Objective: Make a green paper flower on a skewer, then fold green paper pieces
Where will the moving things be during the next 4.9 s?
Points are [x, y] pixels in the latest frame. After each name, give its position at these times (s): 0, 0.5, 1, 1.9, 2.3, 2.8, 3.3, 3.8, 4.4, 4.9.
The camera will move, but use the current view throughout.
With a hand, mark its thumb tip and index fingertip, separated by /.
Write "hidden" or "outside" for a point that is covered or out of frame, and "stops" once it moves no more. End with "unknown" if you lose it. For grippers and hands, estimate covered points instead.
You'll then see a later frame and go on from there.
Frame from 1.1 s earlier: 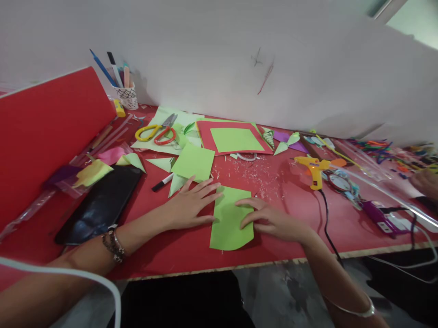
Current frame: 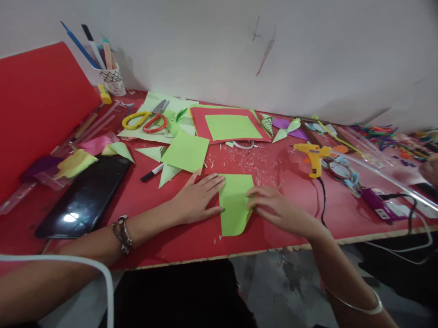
green folding paper sheet: [235, 204] [231, 200] [229, 200] [229, 197] [229, 197] [229, 198] [230, 199] [231, 198] [232, 193] [233, 192]
left hand: [226, 208]/[228, 182] [226, 204]/[227, 178] [229, 215]/[225, 177] [228, 220]/[227, 180] unknown
right hand: [256, 208]/[249, 212] [228, 195]/[233, 196] [229, 190]/[235, 195] [229, 185]/[234, 190] [228, 185]/[235, 190] [229, 185]/[234, 191] [229, 185]/[235, 191] [229, 185]/[236, 191] [241, 230]/[229, 224] [240, 230]/[227, 223]

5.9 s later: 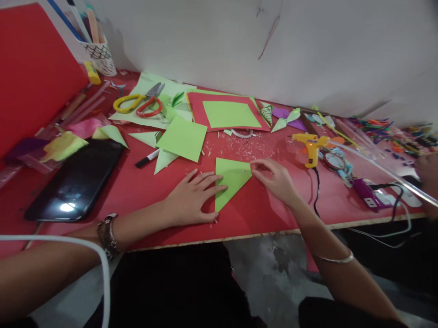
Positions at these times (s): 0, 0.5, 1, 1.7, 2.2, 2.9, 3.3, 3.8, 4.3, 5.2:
green folding paper sheet: [230, 179] [229, 178] [227, 181] [229, 178] [229, 178] [231, 178] [240, 180] [223, 204] [220, 184] [218, 177]
right hand: [255, 171]/[250, 165] [251, 160]/[249, 161] [220, 210]/[218, 182] [238, 188]/[237, 169] [251, 174]/[243, 169] [246, 178]/[247, 181] [241, 197]/[247, 161] [247, 197]/[229, 193] [237, 199]/[222, 189] [225, 189]/[222, 186]

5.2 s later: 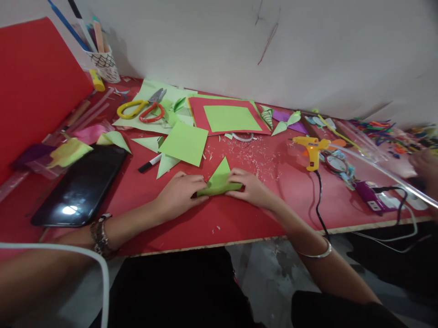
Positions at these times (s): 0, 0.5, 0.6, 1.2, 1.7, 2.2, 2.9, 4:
left hand: [208, 196]/[206, 194] [210, 195]/[197, 195] [210, 194]/[197, 195] [199, 197]/[215, 196] [191, 216]/[204, 199] [188, 213]/[202, 200] [195, 209]/[208, 191] [212, 195]/[226, 174]
right hand: [227, 193]/[225, 190] [226, 190]/[229, 188] [225, 189]/[229, 189] [224, 188]/[232, 190] [216, 192]/[217, 174] [220, 191]/[222, 173] [229, 195]/[221, 180] [229, 174]/[222, 164]

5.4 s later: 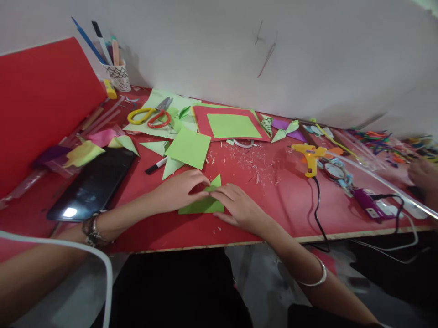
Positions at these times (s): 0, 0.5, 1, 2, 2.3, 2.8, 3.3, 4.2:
green folding paper sheet: [205, 202] [218, 193] [221, 198] [221, 190] [211, 193] [202, 177] [214, 179] [224, 180]
left hand: [209, 193]/[211, 187] [203, 206]/[223, 186] [210, 184]/[211, 182] [202, 180]/[195, 194] [215, 184]/[203, 203] [188, 168]/[177, 185] [210, 167]/[206, 163] [187, 177]/[185, 184]
right hand: [215, 214]/[209, 196] [222, 187]/[214, 176] [221, 184]/[220, 189] [231, 171]/[230, 182] [218, 182]/[215, 186] [248, 168]/[244, 173] [226, 169]/[224, 176] [239, 160]/[243, 175]

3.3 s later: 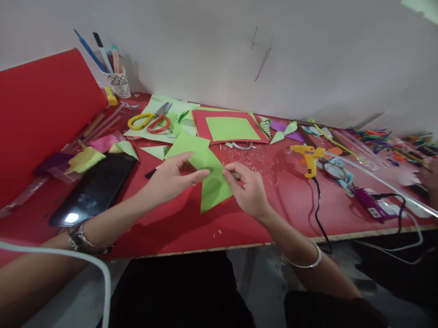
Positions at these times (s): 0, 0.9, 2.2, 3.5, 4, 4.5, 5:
green folding paper sheet: [213, 182] [223, 184] [221, 184] [211, 190] [206, 192] [206, 186] [203, 184]
green paper strip: hidden hidden hidden hidden hidden [228, 176] [226, 167]
left hand: [209, 171]/[205, 167] [187, 181]/[185, 188] [197, 181]/[203, 172] [211, 166]/[203, 179] [211, 172]/[193, 181] [206, 167]/[190, 177] [195, 183]/[177, 192]
right hand: [225, 173]/[223, 179] [237, 163]/[242, 179] [234, 170]/[234, 180] [225, 174]/[232, 189] [227, 177]/[240, 191] [227, 185]/[234, 188] [236, 175]/[250, 187]

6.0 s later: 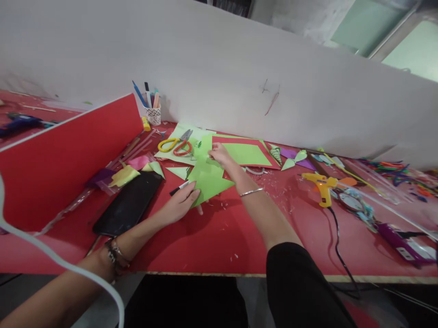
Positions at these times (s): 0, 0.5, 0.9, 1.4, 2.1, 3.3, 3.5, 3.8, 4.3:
green folding paper sheet: [209, 187] [206, 186] [211, 190] [214, 195] [218, 210] [212, 237] [212, 228] [212, 226] [213, 225]
left hand: [203, 191]/[204, 198] [195, 182]/[196, 204] [201, 186]/[204, 205] [204, 190]/[208, 196] [212, 213]/[209, 220] [199, 257]/[205, 238] [201, 258]/[205, 237] [197, 234]/[195, 237] [196, 227]/[185, 237]
right hand: [209, 152]/[209, 145] [215, 147]/[210, 147] [225, 207]/[220, 180] [225, 210]/[226, 186] [231, 228]/[224, 227] [229, 245]/[220, 244] [229, 237]/[224, 239] [228, 229]/[231, 238] [226, 223]/[232, 234]

